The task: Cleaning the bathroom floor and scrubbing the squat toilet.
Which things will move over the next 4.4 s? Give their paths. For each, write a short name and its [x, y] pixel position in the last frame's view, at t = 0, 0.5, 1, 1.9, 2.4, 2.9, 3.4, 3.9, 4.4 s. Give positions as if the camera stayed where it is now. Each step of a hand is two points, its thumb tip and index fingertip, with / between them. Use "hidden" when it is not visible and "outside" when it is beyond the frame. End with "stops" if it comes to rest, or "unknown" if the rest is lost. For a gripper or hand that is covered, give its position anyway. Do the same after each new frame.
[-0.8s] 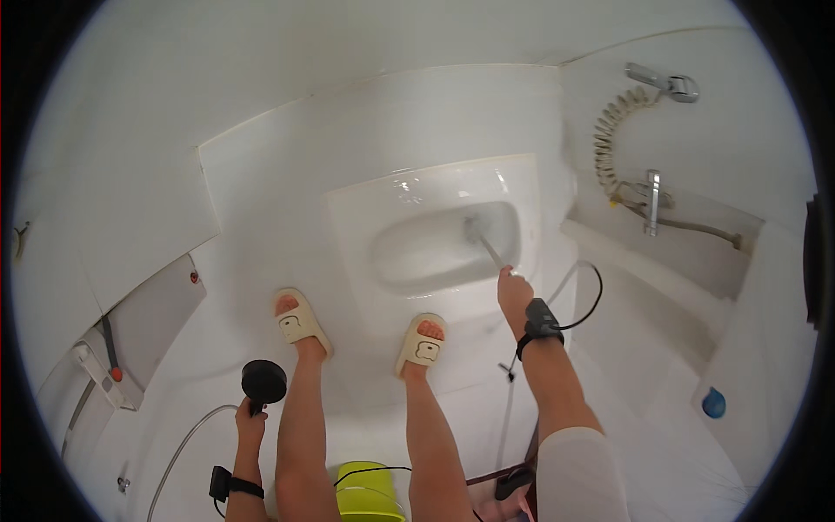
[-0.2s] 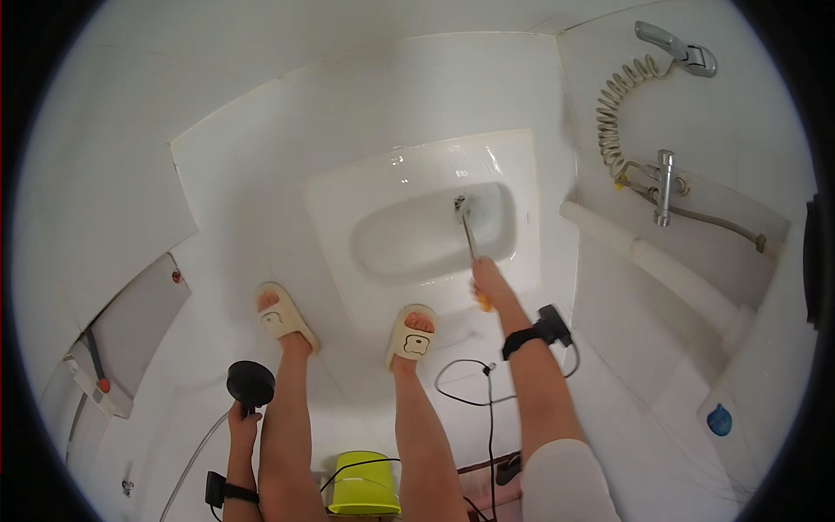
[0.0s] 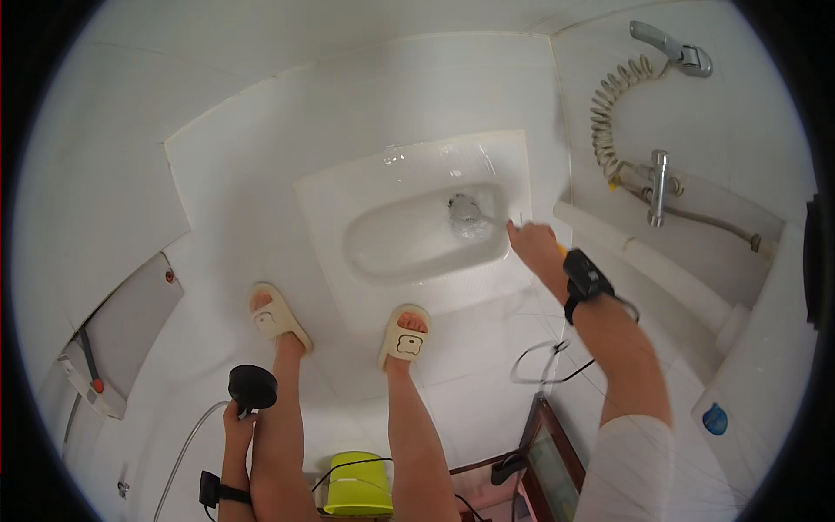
toilet brush with orange and gray handle: [502, 226] [480, 235] [492, 235] [320, 389] [181, 284] [74, 194] [82, 196] [73, 204] [73, 204]
black handheld shower head: [252, 389] [246, 387] [247, 390] [236, 396] [146, 390] [154, 418] [144, 410] [126, 307] [220, 403]
left hand: [254, 419]/[249, 396] [250, 418]/[245, 396] [250, 417]/[245, 395] [228, 431]/[223, 411] [182, 443]/[172, 425] [176, 452]/[167, 433] [165, 442]/[155, 423] [135, 355]/[128, 343] [203, 423]/[201, 407]
right hand: [525, 241]/[514, 222] [485, 250]/[475, 242] [515, 263]/[510, 240] [323, 488]/[343, 436] [136, 340]/[160, 315] [38, 194]/[48, 201] [47, 222]/[64, 208] [261, 390]/[267, 366] [201, 357]/[209, 336]

